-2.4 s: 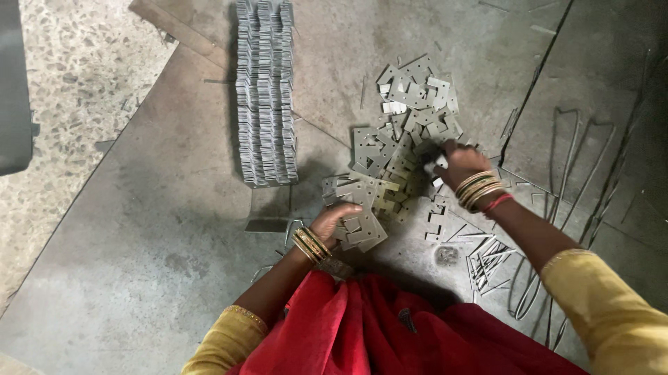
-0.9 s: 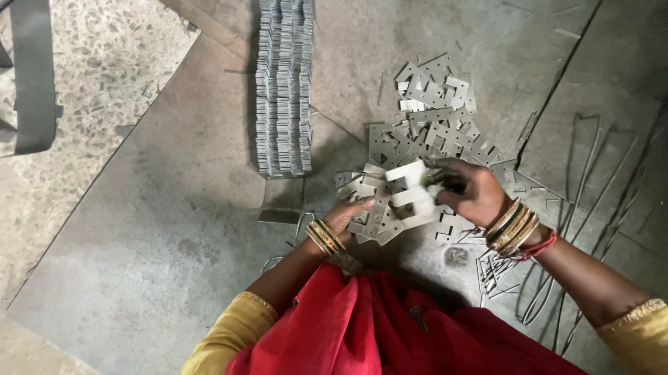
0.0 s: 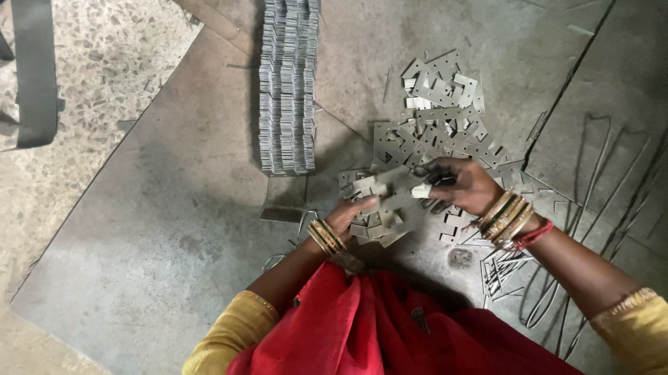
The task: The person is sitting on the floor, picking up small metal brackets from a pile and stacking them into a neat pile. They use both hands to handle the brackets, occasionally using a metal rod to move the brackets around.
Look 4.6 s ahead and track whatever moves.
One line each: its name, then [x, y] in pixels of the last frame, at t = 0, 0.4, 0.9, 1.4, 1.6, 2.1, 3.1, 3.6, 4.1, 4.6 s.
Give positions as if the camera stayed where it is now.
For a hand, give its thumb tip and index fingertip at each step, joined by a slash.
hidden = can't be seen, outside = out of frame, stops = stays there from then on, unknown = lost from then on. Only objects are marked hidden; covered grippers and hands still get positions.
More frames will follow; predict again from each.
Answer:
first bunch of E-shaped metal brackets: [373, 208] [374, 207] [380, 204] [387, 204] [379, 203] [375, 204] [371, 204] [358, 208] [353, 203] [342, 198]
left hand: [374, 201]/[383, 197] [374, 206]/[381, 207] [378, 200]/[386, 198] [381, 197]/[390, 190] [379, 196]/[387, 190] [350, 237]/[378, 198] [366, 207]/[378, 202] [350, 197]/[364, 199] [337, 185]/[352, 188] [334, 186]/[349, 188]
right hand: [428, 186]/[423, 169] [450, 154]/[425, 137] [451, 192]/[452, 181] [421, 210]/[410, 199] [439, 207]/[427, 191] [454, 172]/[430, 162] [441, 153]/[442, 127] [448, 137]/[454, 108] [439, 132]/[454, 111] [371, 190]/[355, 184]

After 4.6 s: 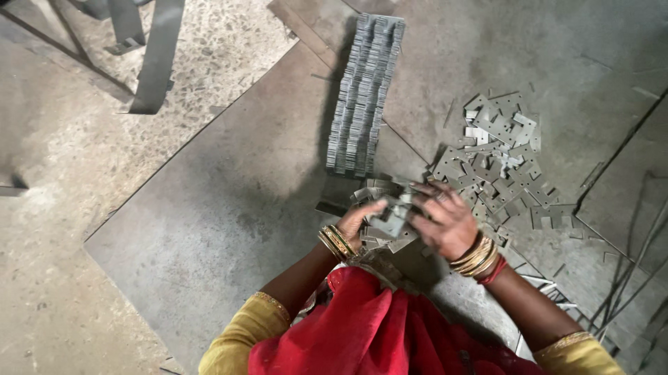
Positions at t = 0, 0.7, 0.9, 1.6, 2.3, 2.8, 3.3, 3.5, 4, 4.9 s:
first bunch of E-shaped metal brackets: [388, 217] [371, 197] [351, 195] [351, 198] [352, 193] [347, 199] [345, 195] [347, 197] [351, 189] [351, 189]
left hand: [381, 204]/[393, 209] [345, 207]/[351, 196] [341, 220]/[333, 164] [346, 216]/[324, 158] [348, 208]/[324, 160] [339, 217]/[320, 166] [344, 213]/[327, 159] [342, 211]/[340, 150] [432, 205]/[439, 193] [428, 207]/[434, 198]
right hand: [420, 213]/[406, 204] [379, 220]/[385, 189] [370, 225]/[381, 188] [352, 216]/[390, 181] [358, 215]/[387, 185] [352, 225]/[381, 194] [361, 221]/[388, 184] [399, 222]/[416, 193] [453, 231]/[489, 218] [432, 243]/[454, 224]

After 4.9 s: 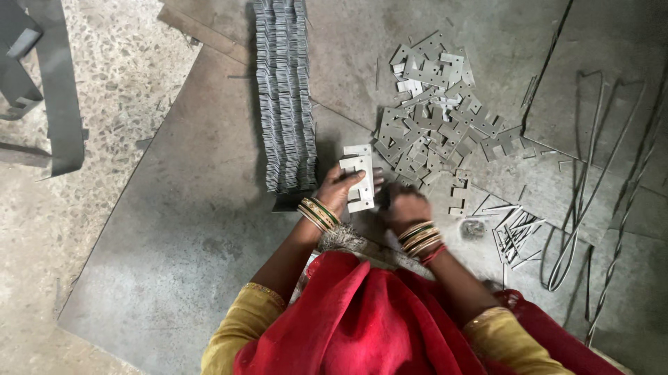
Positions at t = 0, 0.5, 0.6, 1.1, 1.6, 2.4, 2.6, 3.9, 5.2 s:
left hand: [363, 174]/[367, 163] [347, 164]/[356, 159] [359, 171]/[360, 165] [357, 177]/[357, 168] [339, 159]/[356, 164] [342, 161]/[368, 166] [338, 162]/[365, 169] [341, 162]/[353, 165] [351, 160]/[372, 169]
right hand: [379, 207]/[394, 182] [389, 177]/[391, 163] [393, 161]/[396, 145] [425, 146]/[426, 136] [413, 175]/[411, 163] [401, 150]/[404, 121] [401, 152]/[398, 130] [431, 129]/[434, 125] [426, 146]/[398, 142]

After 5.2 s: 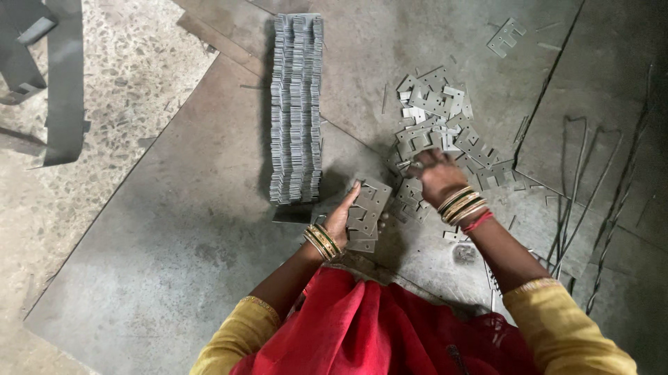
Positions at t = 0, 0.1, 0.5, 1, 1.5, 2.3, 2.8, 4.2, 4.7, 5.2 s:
second bunch of E-shaped metal brackets: [365, 213] [362, 212] [361, 212] [364, 219] [363, 218] [369, 227] [366, 223] [355, 218] [378, 208] [386, 227]
narrow notched metal bracket: [454, 226] [454, 226] [454, 226] [454, 226] [454, 226] [454, 226] [454, 226] [485, 277] [488, 287] [490, 294]
left hand: [356, 185]/[376, 195] [355, 185]/[374, 196] [357, 187]/[372, 193] [366, 203]/[369, 199] [361, 194]/[373, 200] [380, 219]/[382, 213] [371, 208]/[375, 207] [358, 200]/[371, 208] [387, 228]/[377, 197] [380, 230]/[371, 214]
right hand: [430, 179]/[403, 171] [431, 182]/[406, 173] [425, 187]/[424, 174] [416, 198]/[433, 177] [441, 180]/[444, 162] [448, 188]/[456, 158] [443, 188]/[441, 179] [467, 240]/[468, 233] [419, 230]/[429, 194] [397, 241]/[406, 216]

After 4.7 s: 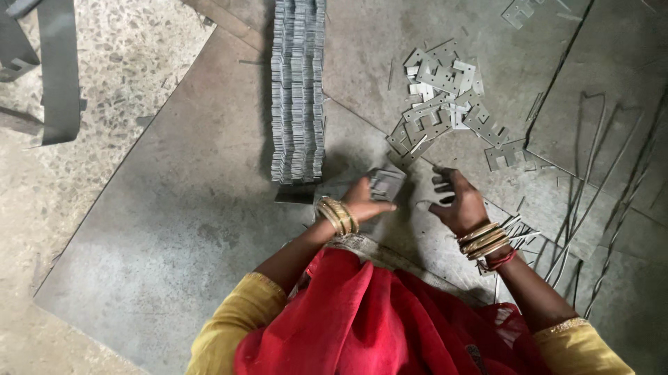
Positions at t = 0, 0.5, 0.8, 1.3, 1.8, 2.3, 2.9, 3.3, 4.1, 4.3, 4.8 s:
second bunch of E-shaped metal brackets: [384, 184] [392, 205] [391, 196] [393, 196] [396, 204] [284, 199] [277, 204] [282, 199] [286, 199] [283, 202] [280, 202]
left hand: [393, 205]/[383, 173] [386, 207]/[377, 191] [357, 173]/[375, 169] [371, 175]/[387, 171] [373, 210]/[382, 184] [264, 217]/[257, 179] [259, 221]/[247, 194] [254, 213]/[239, 198] [257, 188]/[254, 170] [260, 206]/[252, 187] [265, 204]/[249, 183]
right hand: [426, 207]/[438, 170] [403, 218]/[413, 193] [390, 214]/[420, 183] [394, 213]/[421, 183] [403, 217]/[418, 194] [307, 219]/[309, 179] [307, 217]/[302, 189] [302, 212]/[302, 195] [307, 220]/[291, 186] [299, 232]/[290, 196] [304, 224]/[289, 190]

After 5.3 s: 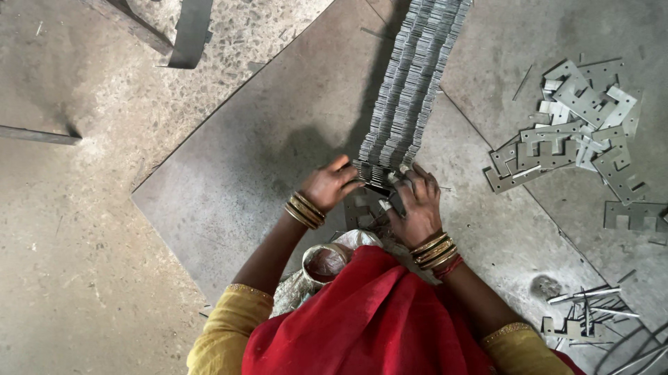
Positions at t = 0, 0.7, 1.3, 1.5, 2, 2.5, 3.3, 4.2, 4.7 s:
few E-shaped metal brackets: hidden [456, 154] [433, 179] [422, 191] [417, 168] [483, 165] [436, 173] [466, 174] [553, 173]
left hand: [360, 186]/[352, 173] [345, 145]/[339, 128] [369, 153]/[358, 130] [369, 157]/[361, 132] [365, 160]/[357, 136] [365, 162]/[358, 137] [364, 162]/[358, 136] [365, 180]/[350, 148] [344, 215]/[361, 208]
right hand: [391, 209]/[393, 178] [455, 174]/[465, 163] [425, 193]/[431, 185] [410, 196]/[419, 187] [409, 189]/[425, 173] [478, 169]/[493, 155] [427, 187]/[437, 175] [476, 192]/[481, 176] [566, 178]/[575, 151]

